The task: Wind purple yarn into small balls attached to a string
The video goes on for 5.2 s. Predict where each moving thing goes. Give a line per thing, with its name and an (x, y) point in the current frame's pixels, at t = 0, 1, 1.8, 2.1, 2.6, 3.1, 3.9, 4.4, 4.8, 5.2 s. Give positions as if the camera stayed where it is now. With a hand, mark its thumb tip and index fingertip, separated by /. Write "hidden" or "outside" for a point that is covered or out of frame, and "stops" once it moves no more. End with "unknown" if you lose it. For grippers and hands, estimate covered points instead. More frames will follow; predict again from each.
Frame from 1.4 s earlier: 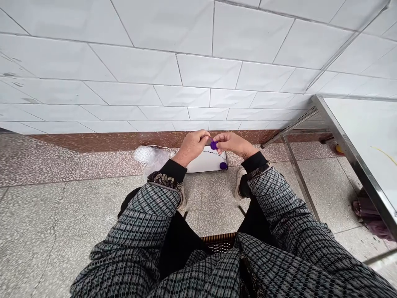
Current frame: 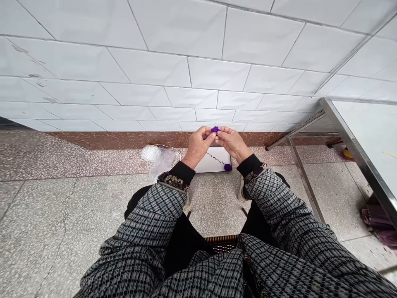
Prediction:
small purple yarn ball: (215, 130) (219, 129) (217, 146) (220, 133) (216, 147) (221, 141) (218, 143) (217, 149) (222, 134) (217, 145)
left hand: (215, 134)/(214, 134) (214, 142)/(215, 146) (215, 142)/(215, 147) (214, 142)/(214, 146) (212, 140)/(212, 146) (218, 144)/(217, 149) (212, 140)/(212, 145) (214, 141)/(214, 147) (222, 150)/(219, 155) (213, 140)/(213, 145)
right hand: (213, 131)/(217, 130) (215, 130)/(220, 130) (216, 149)/(218, 145) (219, 134)/(221, 133) (216, 149)/(217, 145) (218, 145)/(220, 141) (217, 145)/(219, 140) (217, 150)/(218, 146) (220, 135)/(223, 133) (217, 147)/(217, 143)

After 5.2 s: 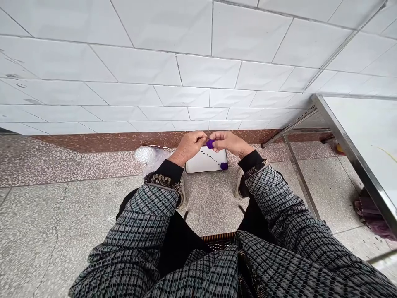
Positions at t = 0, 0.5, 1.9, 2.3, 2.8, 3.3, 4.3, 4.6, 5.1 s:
small purple yarn ball: (210, 144) (214, 139) (213, 131) (211, 147) (214, 138) (215, 130) (213, 130) (210, 149) (214, 133)
left hand: (206, 139)/(206, 144) (211, 144)/(211, 148) (207, 136)/(209, 138) (209, 139)/(210, 143) (212, 144)/(212, 149) (214, 147)/(213, 152) (211, 143)/(210, 148) (208, 141)/(208, 146) (215, 147)/(212, 153)
right hand: (210, 145)/(211, 142) (214, 141)/(215, 139) (210, 131)/(215, 129) (211, 148)/(211, 145) (213, 141)/(215, 138) (213, 133)/(216, 132) (213, 134)/(215, 132) (212, 150)/(211, 146) (213, 134)/(216, 133)

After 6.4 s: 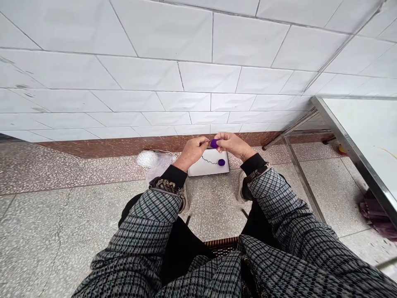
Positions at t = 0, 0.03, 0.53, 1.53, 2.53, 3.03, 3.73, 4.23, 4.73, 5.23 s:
small purple yarn ball: (214, 143) (215, 142) (212, 150) (212, 137) (213, 142) (211, 151) (215, 137) (214, 140) (214, 139) (212, 145)
right hand: (214, 144)/(214, 141) (214, 142)/(215, 139) (212, 151)/(212, 148) (212, 136)/(215, 136) (211, 141)/(214, 139) (210, 151)/(212, 148) (214, 140)/(215, 137) (214, 142)/(214, 139) (214, 142)/(215, 139) (213, 146)/(214, 143)

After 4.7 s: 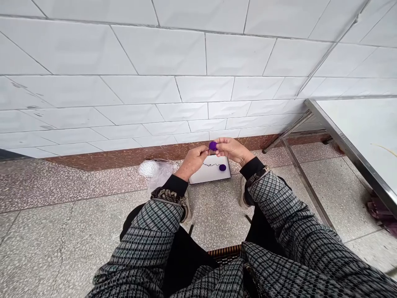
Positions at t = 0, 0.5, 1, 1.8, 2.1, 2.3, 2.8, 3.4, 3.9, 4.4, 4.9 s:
small purple yarn ball: (213, 146) (211, 152) (211, 153) (213, 144) (215, 143) (210, 159) (214, 140) (218, 141) (218, 137) (216, 150) (217, 163)
left hand: (209, 152)/(209, 157) (208, 152)/(208, 157) (207, 152)/(207, 157) (208, 153)/(208, 158) (214, 159)/(215, 164) (207, 153)/(208, 158) (214, 156)/(212, 163) (217, 151)/(214, 158) (218, 150)/(215, 156) (214, 147)/(212, 154) (212, 150)/(211, 156)
right hand: (213, 149)/(214, 146) (213, 153)/(213, 150) (213, 155)/(212, 151) (213, 146)/(213, 144) (213, 145)/(216, 143) (212, 160)/(210, 157) (211, 145)/(215, 142) (217, 147)/(219, 143) (217, 140)/(220, 137) (218, 152)/(216, 149) (218, 161)/(217, 156)

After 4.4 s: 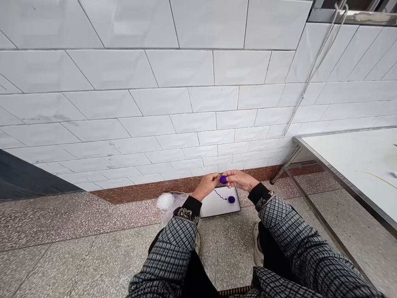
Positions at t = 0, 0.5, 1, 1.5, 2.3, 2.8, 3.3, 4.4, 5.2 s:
small purple yarn ball: (223, 180) (224, 190) (225, 182) (226, 176) (224, 187) (228, 171) (224, 176) (225, 174) (226, 180)
left hand: (222, 177)/(220, 183) (221, 180)/(220, 185) (221, 183)/(221, 188) (224, 185)/(223, 190) (221, 181)/(221, 186) (226, 185)/(224, 190) (221, 181)/(221, 186) (225, 185)/(226, 190) (223, 182)/(223, 187)
right hand: (224, 181)/(223, 178) (225, 189)/(225, 185) (224, 184)/(226, 180) (224, 179)/(227, 176) (225, 189)/(223, 185) (226, 172)/(229, 170) (225, 178)/(225, 174) (224, 175)/(225, 172) (223, 184)/(225, 179)

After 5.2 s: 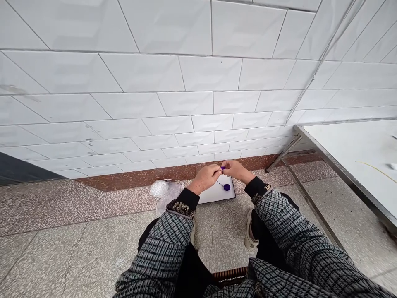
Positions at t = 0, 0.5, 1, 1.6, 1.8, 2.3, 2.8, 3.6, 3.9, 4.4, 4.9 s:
small purple yarn ball: (223, 169) (223, 168) (222, 165) (222, 165) (219, 175) (221, 174) (224, 161) (220, 175) (222, 162) (222, 164) (221, 170)
right hand: (220, 173)/(221, 168) (220, 172)/(223, 168) (220, 167)/(224, 164) (221, 170)/(221, 164) (220, 178)/(218, 173) (221, 177)/(221, 171) (222, 165)/(225, 161) (221, 178)/(221, 172) (222, 165)/(224, 160) (223, 167)/(222, 164) (222, 174)/(221, 168)

